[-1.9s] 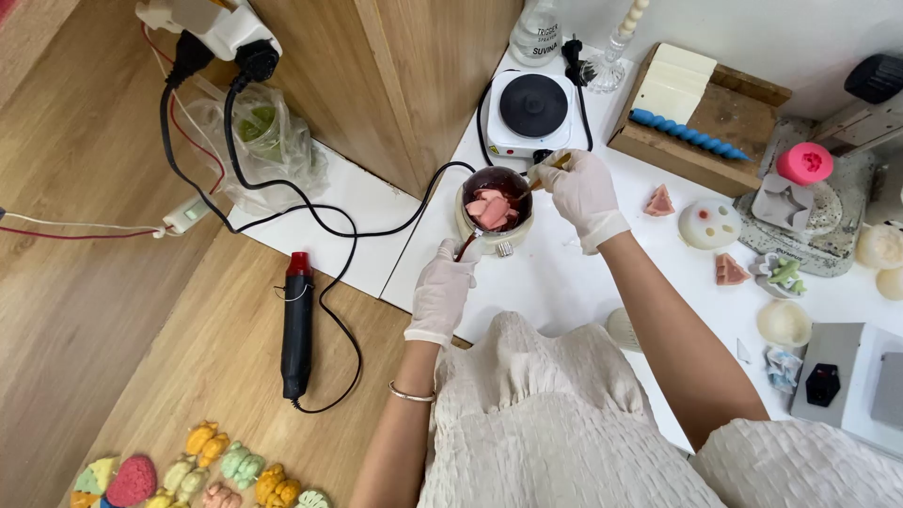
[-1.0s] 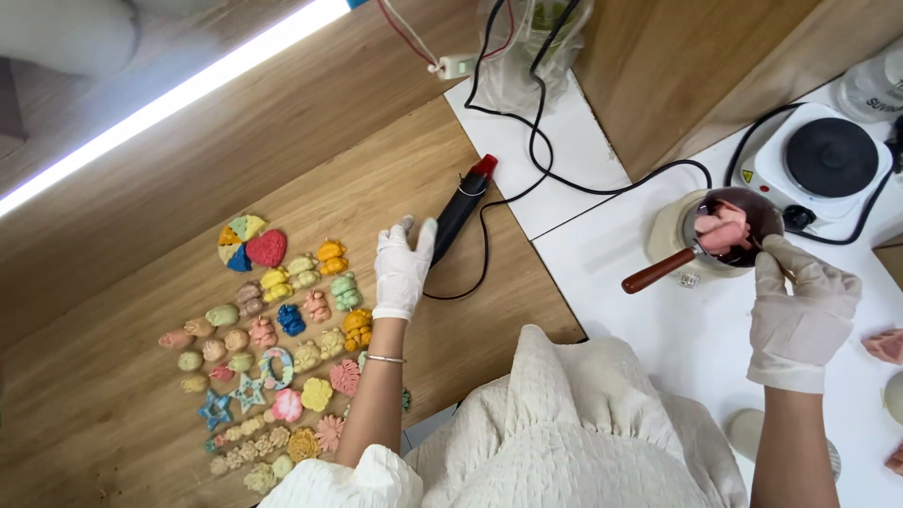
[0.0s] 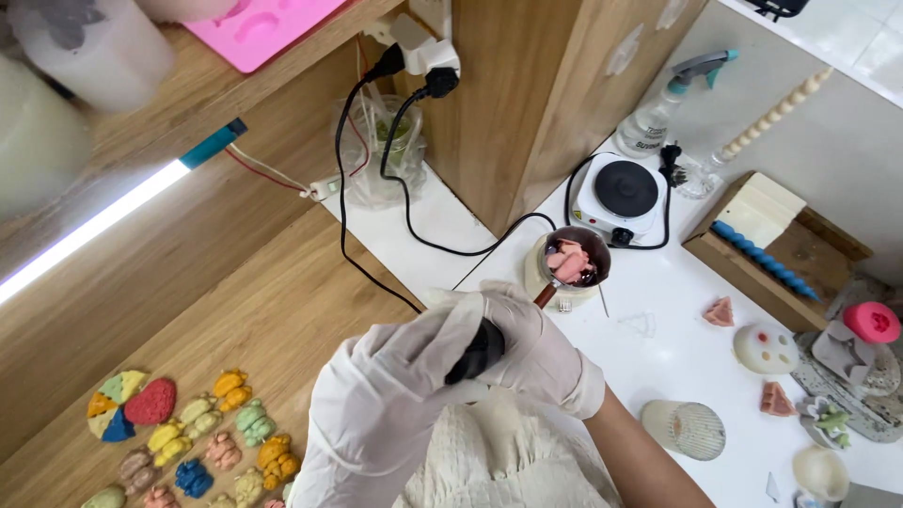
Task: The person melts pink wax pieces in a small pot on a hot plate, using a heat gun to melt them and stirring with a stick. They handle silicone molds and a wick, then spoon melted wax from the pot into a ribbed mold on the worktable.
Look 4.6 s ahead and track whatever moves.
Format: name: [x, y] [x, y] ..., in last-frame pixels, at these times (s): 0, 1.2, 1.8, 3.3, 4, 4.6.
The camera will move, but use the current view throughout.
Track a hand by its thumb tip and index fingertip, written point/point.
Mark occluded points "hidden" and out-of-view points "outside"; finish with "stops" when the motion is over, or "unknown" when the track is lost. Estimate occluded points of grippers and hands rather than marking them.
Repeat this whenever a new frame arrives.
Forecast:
black heat gun with red nozzle: [476, 350] [601, 219] [586, 186] [579, 208] [585, 205] [573, 208]
thin metal stirring stick: [601, 292] [601, 292] [601, 292] [623, 263] stops
left hand: [491, 395]/[482, 324] [603, 193]/[560, 116] [590, 144]/[564, 125] [572, 187]/[551, 164] [564, 183]/[545, 159] [557, 187]/[537, 164]
right hand: [465, 374]/[454, 304] [634, 272]/[632, 230] [869, 287]/[829, 242] [641, 283]/[634, 267] [651, 271]/[628, 266] [634, 275]/[625, 269]

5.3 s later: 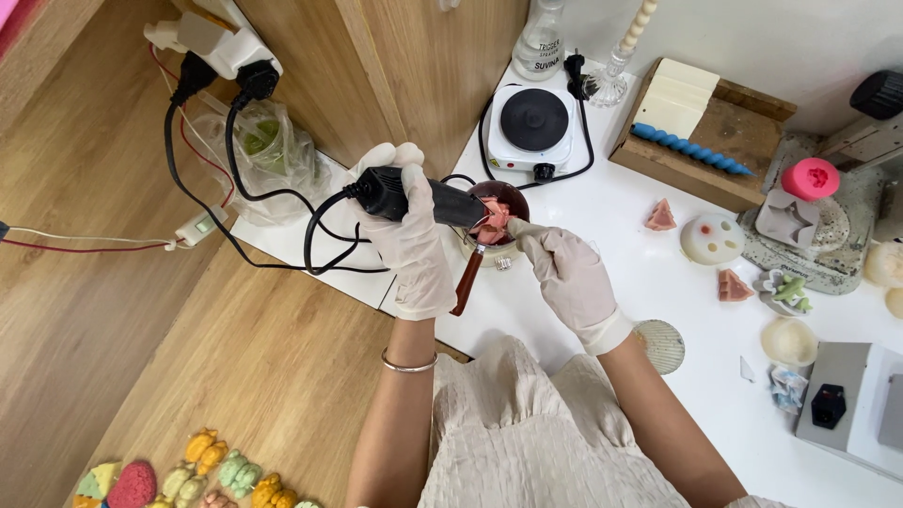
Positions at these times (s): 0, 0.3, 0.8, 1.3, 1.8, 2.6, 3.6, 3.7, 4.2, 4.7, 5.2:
thin metal stirring stick: [509, 226] [513, 219] [511, 224] [509, 224] [513, 220] [512, 223] [536, 216] [540, 216] [538, 219] [536, 224] [532, 224]
right hand: [527, 241]/[517, 234] [533, 237]/[528, 227] [527, 240]/[517, 231] [524, 238]/[513, 232] [528, 233]/[521, 233] [536, 237]/[516, 232] [558, 229]/[550, 220] [563, 229]/[555, 224] [557, 230]/[547, 220] [553, 234]/[543, 220] [548, 234]/[540, 221]

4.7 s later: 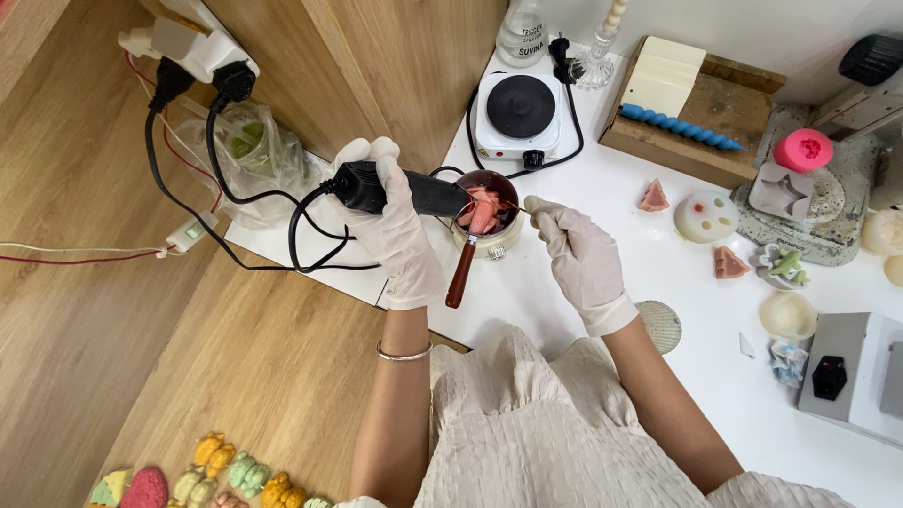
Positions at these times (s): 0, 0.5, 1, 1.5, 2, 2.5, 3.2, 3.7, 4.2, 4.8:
left hand: [390, 162]/[359, 151] [394, 161]/[364, 148] [392, 158]/[365, 148] [394, 159]/[365, 148] [393, 159]/[366, 148] [404, 162]/[372, 148] [409, 161]/[378, 147] [406, 160]/[376, 148] stops

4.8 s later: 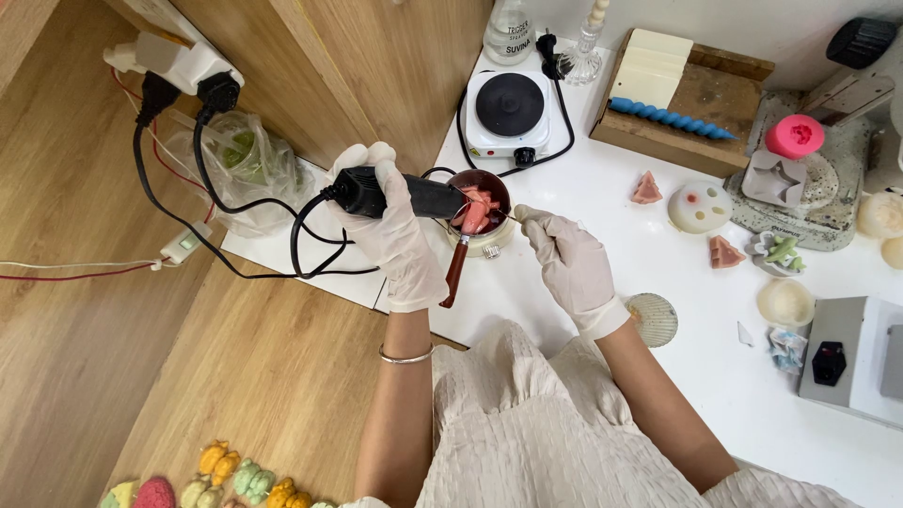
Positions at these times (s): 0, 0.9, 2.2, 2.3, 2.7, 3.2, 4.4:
left hand: [387, 165]/[359, 155] [387, 142]/[362, 137] [390, 147]/[366, 140] [391, 146]/[366, 140] [391, 147]/[368, 138] [390, 147]/[366, 139] [421, 149]/[383, 134]

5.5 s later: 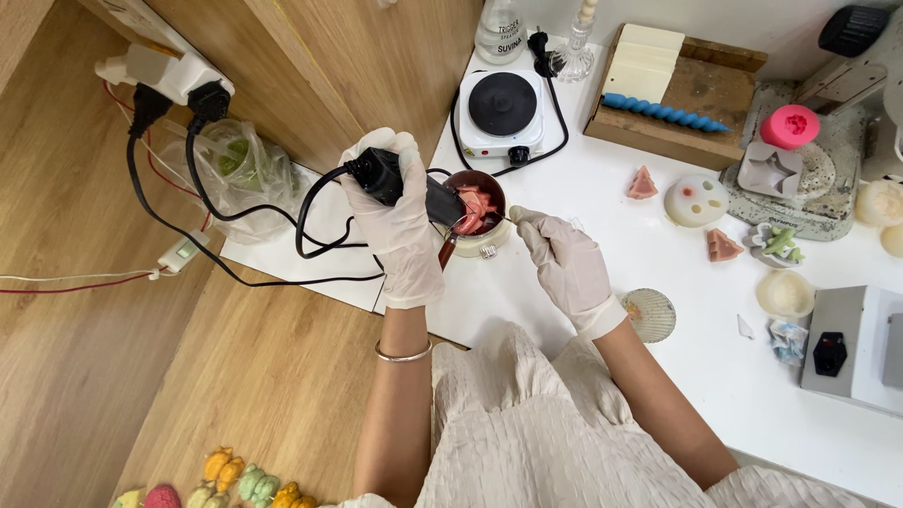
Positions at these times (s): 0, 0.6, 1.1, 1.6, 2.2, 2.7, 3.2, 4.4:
black heat gun with red nozzle: [409, 188] [412, 185] [411, 185] [410, 182] [411, 182] [412, 182] [413, 182] [336, 226]
left hand: [412, 152]/[374, 139] [417, 153]/[375, 137] [416, 152]/[375, 139] [411, 149]/[381, 137] [412, 148]/[380, 136] [412, 148]/[381, 137] [413, 147]/[383, 135] [349, 201]/[288, 171]

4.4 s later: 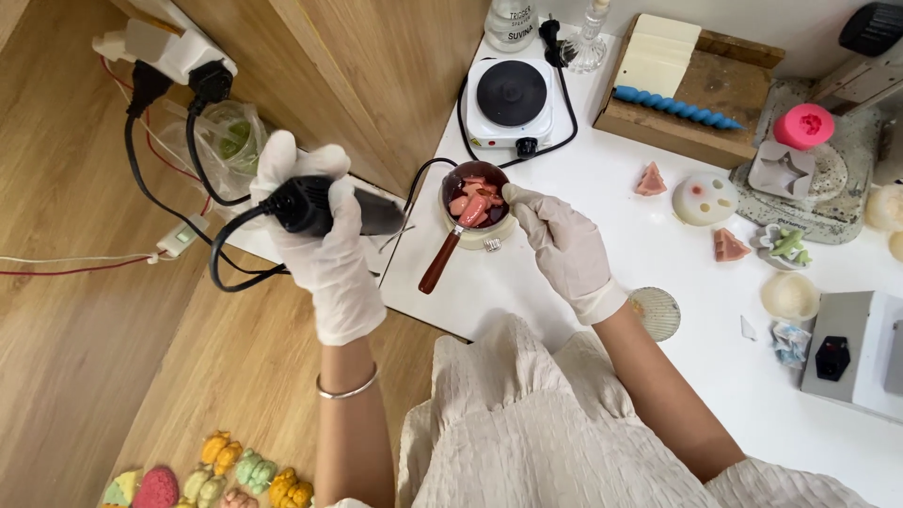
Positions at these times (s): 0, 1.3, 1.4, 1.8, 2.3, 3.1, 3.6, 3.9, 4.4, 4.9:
black heat gun with red nozzle: [339, 210] [333, 285] stops
thin metal stirring stick: [499, 198] [492, 181] [494, 185] [462, 192] [498, 170] [494, 181] stops
left hand: [352, 185]/[289, 151] [390, 379]/[359, 351] [405, 360]/[380, 355] [457, 254]/[435, 241] [469, 256]/[459, 268] stops
right hand: [519, 211]/[514, 200] [510, 176]/[504, 172] [510, 171]/[503, 170] [471, 186]/[468, 184] [512, 152]/[513, 156] [512, 162]/[506, 166] [514, 176]/[510, 176] [501, 184]/[498, 182] [506, 178]/[506, 179] [510, 181]/[511, 179]

